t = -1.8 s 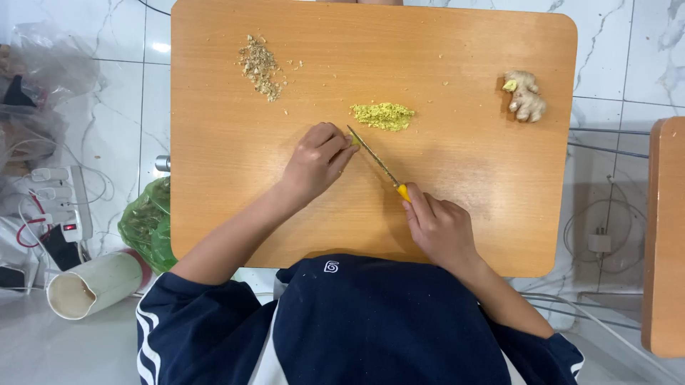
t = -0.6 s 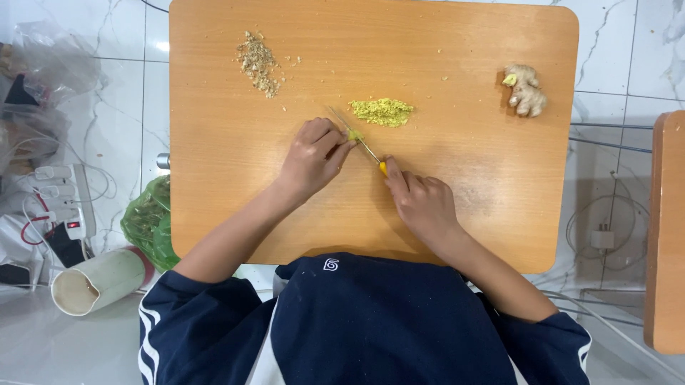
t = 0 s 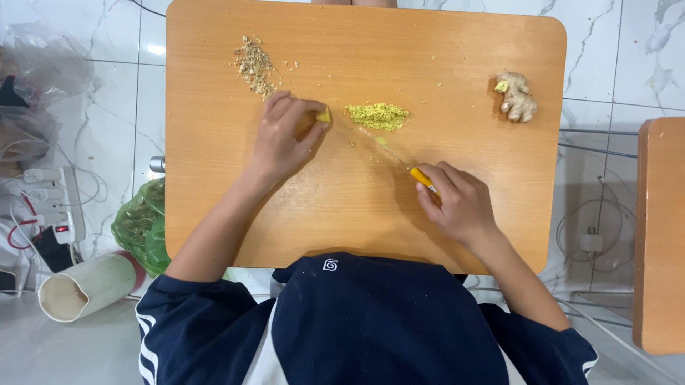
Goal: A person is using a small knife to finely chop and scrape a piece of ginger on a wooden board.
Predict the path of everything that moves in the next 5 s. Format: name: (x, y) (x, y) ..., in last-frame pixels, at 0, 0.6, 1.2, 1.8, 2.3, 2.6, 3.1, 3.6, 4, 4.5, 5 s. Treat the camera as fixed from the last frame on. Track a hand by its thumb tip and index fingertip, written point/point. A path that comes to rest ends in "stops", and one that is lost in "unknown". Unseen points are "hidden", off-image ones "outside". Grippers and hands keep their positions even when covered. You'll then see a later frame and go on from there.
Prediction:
small knife with yellow handle: (405, 165) (389, 168) (420, 162) (415, 169) (411, 174) (409, 174) (402, 176) (401, 174) (404, 171) (404, 169) (406, 179)
thin yellow ginger slice: (381, 141) (356, 158) (351, 149) (346, 159) (351, 159) (352, 159) (350, 159) (351, 158) stops
left hand: (328, 122)/(323, 109) (358, 159)/(358, 154) (351, 160)/(350, 149) (344, 159)/(339, 153) (349, 157)/(344, 154) (351, 159)/(344, 158) (343, 157)/(333, 159) (343, 153)/(329, 159) (344, 153)/(331, 162) (341, 149)/(331, 158) (344, 163)/(335, 158)
right hand: (415, 180)/(417, 165) (407, 178)/(405, 168) (437, 176)/(437, 165) (436, 182)/(436, 173) (434, 185)/(431, 176) (431, 186)/(428, 177) (424, 185)/(424, 178) (424, 183)/(422, 176) (425, 177)/(422, 168) (424, 180)/(424, 172) (428, 185)/(426, 178)

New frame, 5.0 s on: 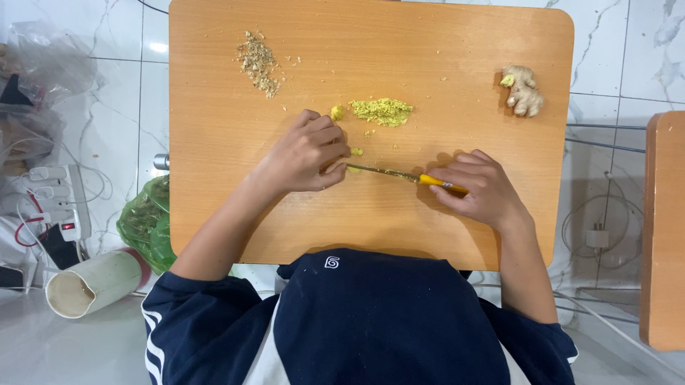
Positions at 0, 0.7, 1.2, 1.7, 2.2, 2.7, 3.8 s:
small knife with yellow handle: (410, 176) (422, 158) (419, 159) (416, 163) (411, 165) stops
left hand: (347, 160)/(339, 156) (352, 149)/(351, 148) (350, 154)/(352, 153) (359, 157)/(351, 147) (353, 147)/(346, 148) (353, 147)/(349, 149) (348, 152)/(337, 156)
right hand: (433, 183)/(431, 175) (445, 170)/(443, 161) (442, 171)/(442, 163) (441, 174)/(439, 164) (434, 174)/(432, 169) (435, 173)/(432, 166) (431, 172)/(428, 164)

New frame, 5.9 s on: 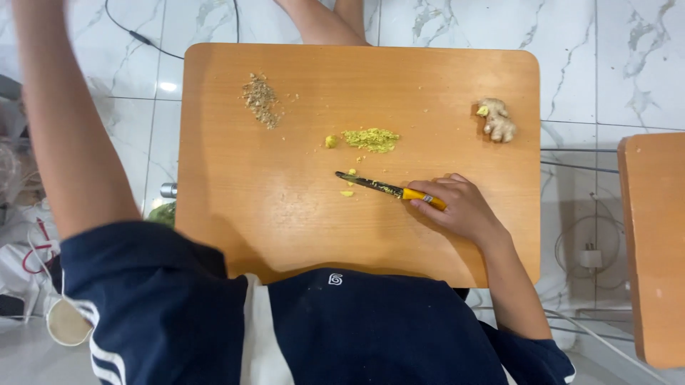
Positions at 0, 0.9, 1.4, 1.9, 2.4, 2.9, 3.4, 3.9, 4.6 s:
small knife with yellow handle: (393, 190) (392, 187) (391, 189) (403, 186) (407, 180) (405, 179) (409, 177) (410, 175) (396, 158)
right hand: (414, 201)/(409, 187) (414, 198)/(405, 181) (410, 200)/(406, 186) (419, 192)/(421, 184) (422, 185)/(421, 179) (420, 188)/(416, 175) (430, 246)/(403, 230) (433, 191)/(436, 171) (407, 166)/(415, 156)

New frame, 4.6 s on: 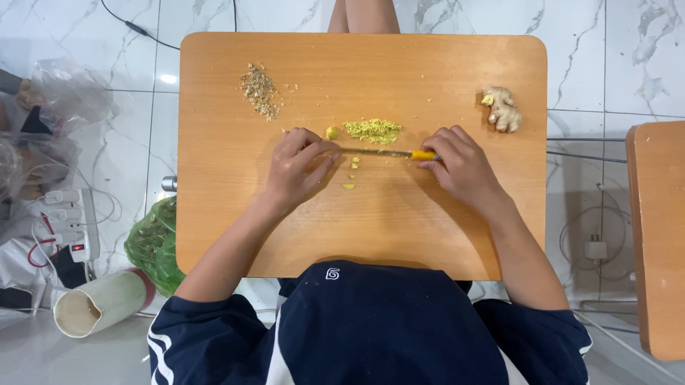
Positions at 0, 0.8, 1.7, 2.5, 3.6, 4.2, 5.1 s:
small knife with yellow handle: (404, 154) (394, 159) (395, 160) (396, 159) (394, 164) (395, 168) (396, 171)
left hand: (337, 154)/(338, 148) (333, 154)/(337, 156) (332, 159)/(334, 165) (334, 156)/(334, 162) (350, 171)/(352, 161) (343, 174)/(344, 167) (334, 174)/(334, 177)
right hand: (414, 163)/(423, 152) (404, 165)/(410, 155) (404, 163)/(409, 156) (406, 161)/(411, 154) (405, 166)/(408, 159) (407, 171)/(413, 167) (409, 172)/(415, 171)

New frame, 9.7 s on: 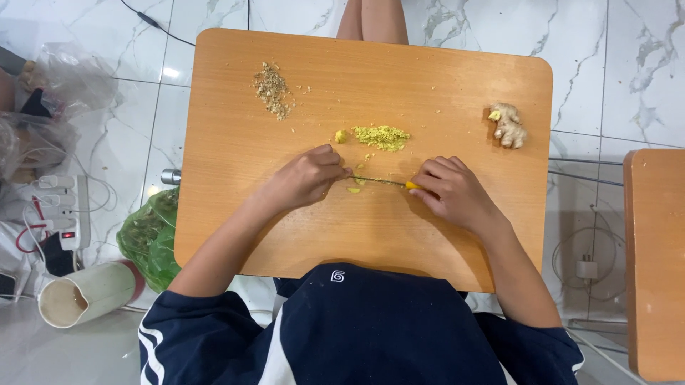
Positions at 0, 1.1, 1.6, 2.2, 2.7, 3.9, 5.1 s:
right hand: (411, 188)/(419, 187) (409, 178)/(416, 174) (406, 178)/(413, 174) (407, 177)/(415, 175) (407, 175)/(415, 173) (405, 175)/(413, 172) (403, 196)/(415, 194)

